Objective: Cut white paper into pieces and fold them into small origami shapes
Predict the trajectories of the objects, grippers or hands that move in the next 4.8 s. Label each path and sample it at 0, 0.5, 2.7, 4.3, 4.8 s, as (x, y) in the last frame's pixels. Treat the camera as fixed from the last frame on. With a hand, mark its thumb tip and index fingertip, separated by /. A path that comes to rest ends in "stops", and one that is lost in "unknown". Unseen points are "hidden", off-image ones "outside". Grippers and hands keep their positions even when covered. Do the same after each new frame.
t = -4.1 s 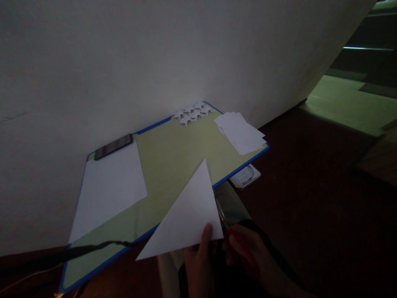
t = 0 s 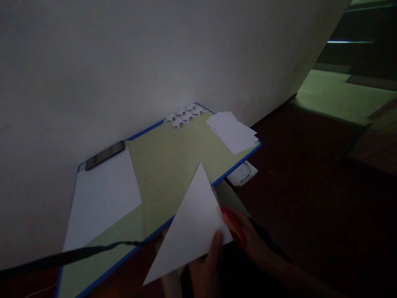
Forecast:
white paper sheet: (193, 228) (194, 226) (155, 181) (149, 170) (141, 166)
red-handled scissors: (227, 216) (229, 210) (244, 174) (147, 137) (139, 137)
left hand: (217, 232)/(208, 229) (199, 236)/(190, 229) (151, 191)/(150, 201) (127, 156)/(126, 153) unknown
right hand: (224, 215)/(217, 218) (224, 207)/(220, 217) (241, 186)/(241, 174) (148, 138)/(148, 133) (132, 146)/(130, 139)

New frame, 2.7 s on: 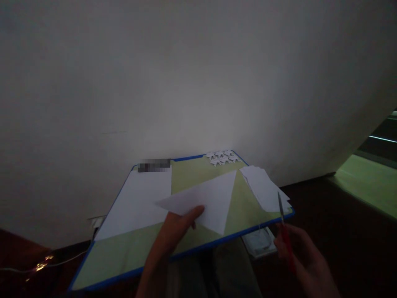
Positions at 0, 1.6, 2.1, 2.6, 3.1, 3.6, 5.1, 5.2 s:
white paper sheet: (205, 201) (187, 190) (184, 184) (181, 178) (181, 169) (191, 180) (196, 167) (197, 168)
red-handled scissors: (284, 231) (193, 162) (193, 162) (194, 162) (194, 162) (194, 162) hidden hidden
left hand: (201, 208)/(195, 217) (178, 172)/(177, 169) unknown
right hand: (279, 243)/(277, 232) (192, 163)/(193, 160) (184, 166)/(184, 160) (185, 189)/(177, 177) (185, 174)/(182, 177) (187, 167)/(189, 174) (210, 151)/(209, 152) (211, 152)/(210, 151)

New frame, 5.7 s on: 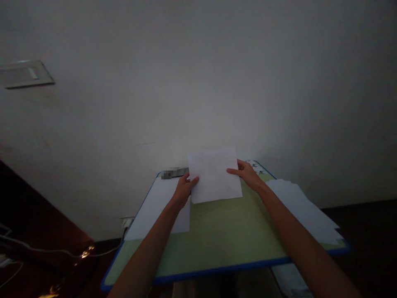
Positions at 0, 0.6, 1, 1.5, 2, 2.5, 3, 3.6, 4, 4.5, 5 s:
white paper sheet: (215, 175) (214, 175) (211, 176) (207, 180) (207, 163) (207, 181) (214, 189) (241, 297) outside outside outside
left hand: (202, 177)/(199, 173) (200, 177)/(197, 172) (201, 181)/(198, 172) (211, 184)/(207, 174) (213, 178)/(209, 175) (194, 167)/(195, 169) (207, 174)/(203, 169) (219, 225)/(213, 226) (208, 259)/(201, 259) (204, 252)/(200, 244) (209, 251)/(206, 243)
right hand: (226, 170)/(227, 164) (228, 165)/(227, 163) (222, 166)/(223, 166) (210, 173)/(208, 168) (207, 177)/(205, 170) (213, 171)/(211, 165) (218, 163)/(218, 157) (249, 215)/(248, 213) (247, 250)/(248, 245) (236, 243)/(239, 236) (244, 243)/(247, 234)

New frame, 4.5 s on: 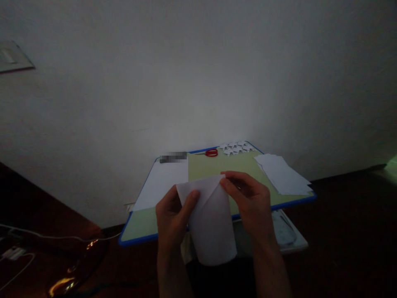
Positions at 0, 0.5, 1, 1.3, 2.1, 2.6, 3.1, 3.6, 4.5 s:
white paper sheet: (209, 219) (214, 217) (212, 216) (211, 216) (214, 216) (214, 217) (217, 216) (218, 216) (218, 219)
left hand: (198, 191)/(195, 189) (202, 189)/(199, 188) (192, 185)/(193, 193) (190, 186)/(187, 187) (193, 187)/(190, 189) (192, 189)/(189, 194) stops
right hand: (221, 181)/(223, 176) (226, 180)/(229, 174) (227, 180)/(229, 172) (226, 181)/(229, 174) (229, 180)/(231, 171) (229, 180)/(232, 171) (233, 180)/(236, 177) stops

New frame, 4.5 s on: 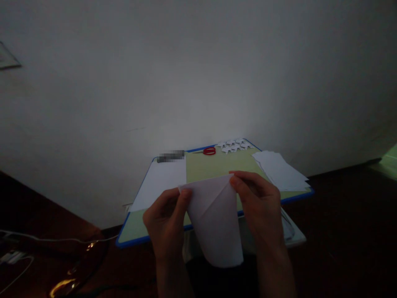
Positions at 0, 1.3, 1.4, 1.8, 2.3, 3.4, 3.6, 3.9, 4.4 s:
white paper sheet: (214, 219) (211, 219) (209, 219) (204, 209) (208, 203) (212, 195) (209, 196) (208, 196) (212, 189)
left hand: (189, 190)/(186, 194) (175, 184)/(173, 186) (172, 183)/(170, 186) (161, 185)/(158, 188) (172, 183)/(175, 181) (196, 184)/(195, 189) (192, 183)/(193, 189) (188, 183)/(190, 190) (197, 185)/(194, 188)
right hand: (229, 179)/(232, 174) (218, 189)/(221, 171) (214, 193)/(217, 169) (210, 189)/(208, 177) (220, 180)/(222, 168) (226, 178)/(227, 159) (225, 179)/(225, 164) (223, 182)/(222, 167) (226, 177)/(227, 162)

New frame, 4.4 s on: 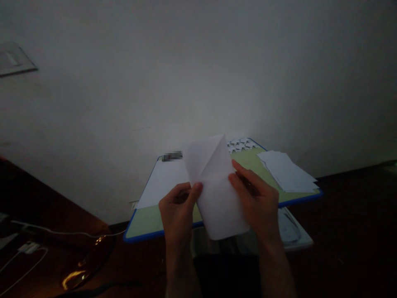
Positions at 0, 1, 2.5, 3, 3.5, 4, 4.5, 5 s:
white paper sheet: (216, 188) (220, 182) (239, 171) (228, 175) (225, 173) (219, 179) (218, 183) (210, 191)
left hand: (201, 183)/(198, 187) (205, 182)/(204, 188) (217, 192)/(214, 200) (210, 187)/(208, 196) (204, 181)/(206, 193) (199, 177)/(201, 190) (187, 176)/(197, 186) (188, 177)/(193, 187)
right hand: (230, 176)/(232, 161) (238, 173)/(239, 159) (256, 168)/(263, 158) (247, 170)/(252, 157) (243, 171)/(247, 157) (238, 173)/(237, 160) (235, 175)/(234, 161) (225, 182)/(220, 167)

